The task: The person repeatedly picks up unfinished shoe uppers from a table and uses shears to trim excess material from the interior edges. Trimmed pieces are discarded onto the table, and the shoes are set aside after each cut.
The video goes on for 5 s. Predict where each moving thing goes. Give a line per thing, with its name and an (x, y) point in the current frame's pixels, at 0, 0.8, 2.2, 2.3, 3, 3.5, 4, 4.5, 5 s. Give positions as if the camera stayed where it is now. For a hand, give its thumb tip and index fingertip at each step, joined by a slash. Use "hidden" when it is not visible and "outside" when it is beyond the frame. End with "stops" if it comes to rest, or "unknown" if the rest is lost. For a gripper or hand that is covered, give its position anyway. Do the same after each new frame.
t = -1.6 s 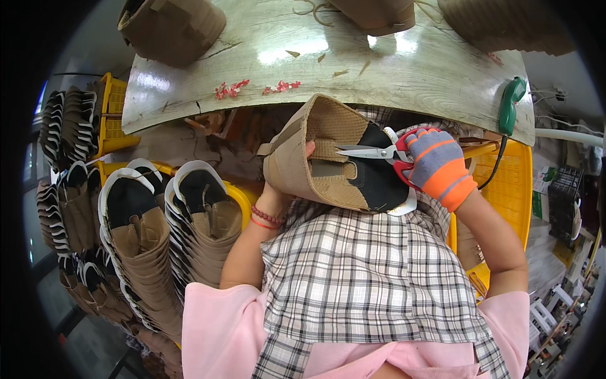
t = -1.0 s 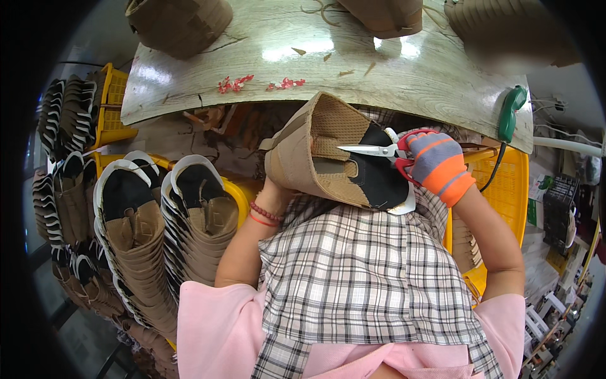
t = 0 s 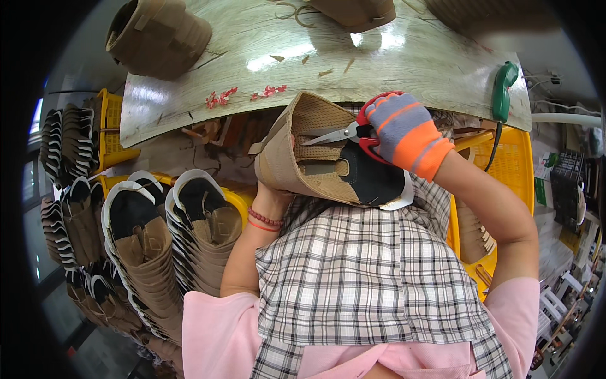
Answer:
red-handled shears: (349, 133) (363, 175) (380, 161) (377, 163) (345, 163) (336, 173) (336, 169) (366, 165) (364, 162)
brown shoe upper with black toe lining: (324, 154) (318, 163) stops
left hand: (279, 135)/(295, 123) (286, 189)/(289, 166) (292, 190)/(288, 180) (291, 190)/(288, 179) (286, 189)/(288, 177) (286, 189)/(286, 174) (289, 192)/(289, 179) (291, 191)/(291, 177) (284, 180)/(288, 171)
right hand: (375, 138)/(371, 120) (378, 182)/(380, 166) (390, 184)/(398, 178) (387, 184)/(395, 176) (364, 176)/(370, 159) (346, 198)/(368, 169) (350, 185)/(369, 169) (383, 177)/(389, 156) (374, 183)/(393, 166)

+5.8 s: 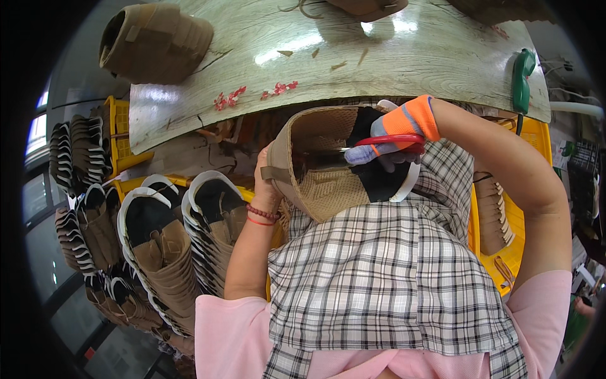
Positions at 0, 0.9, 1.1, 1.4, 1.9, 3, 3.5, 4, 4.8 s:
red-handled shears: (354, 148) (391, 158) (392, 149) (384, 145) (431, 157) (432, 141) (429, 137) (453, 139) (413, 134)
brown shoe upper with black toe lining: (333, 161) (340, 156) (339, 149) (337, 151) (358, 106) (131, 50) (140, 49) stops
brown shoe upper with black toe lining: (371, 9) (371, 9) (371, 9) (371, 9) (371, 9) (371, 9) (371, 9) outside (336, 141)
left hand: (277, 147)/(283, 141) (292, 146)/(303, 129) (305, 137)/(311, 120) (310, 134)/(311, 122) (299, 137)/(308, 100) (114, 28)/(119, 25) unknown
right hand: (353, 154)/(395, 170) (396, 155)/(415, 189) (403, 141)/(418, 183) (390, 151)/(410, 167) (437, 164)/(430, 178) (447, 153)/(422, 173) (443, 151)/(418, 171) (473, 160)/(426, 161) (427, 147)/(432, 131)

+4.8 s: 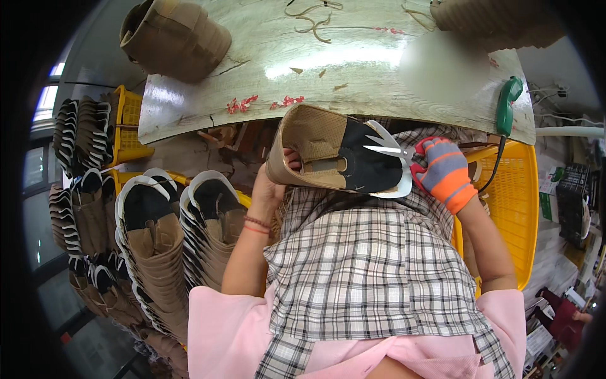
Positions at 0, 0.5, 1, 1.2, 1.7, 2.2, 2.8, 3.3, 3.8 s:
red-handled shears: (403, 153) (388, 152) (398, 145) (393, 155) (396, 150) (362, 146) (362, 144) (371, 168) (350, 176)
brown shoe upper with black toe lining: (333, 153) (334, 161) (337, 160) (338, 161) (340, 161) (337, 161) (338, 163) (331, 162) (328, 172)
left hand: (281, 155)/(287, 142) (308, 143)/(311, 133) (299, 144)/(308, 137) (300, 144)/(309, 138) (296, 144)/(307, 138) (297, 139)/(310, 130) (298, 142)/(309, 130) (292, 178)/(296, 171) (298, 191)/(299, 182)
right hand: (415, 166)/(420, 151) (406, 160)/(407, 144) (412, 157)/(415, 143) (406, 162)/(409, 147) (408, 163)/(413, 148) (385, 152)/(383, 136) (383, 149)/(382, 133) (384, 177)/(388, 162) (371, 179)/(369, 167)

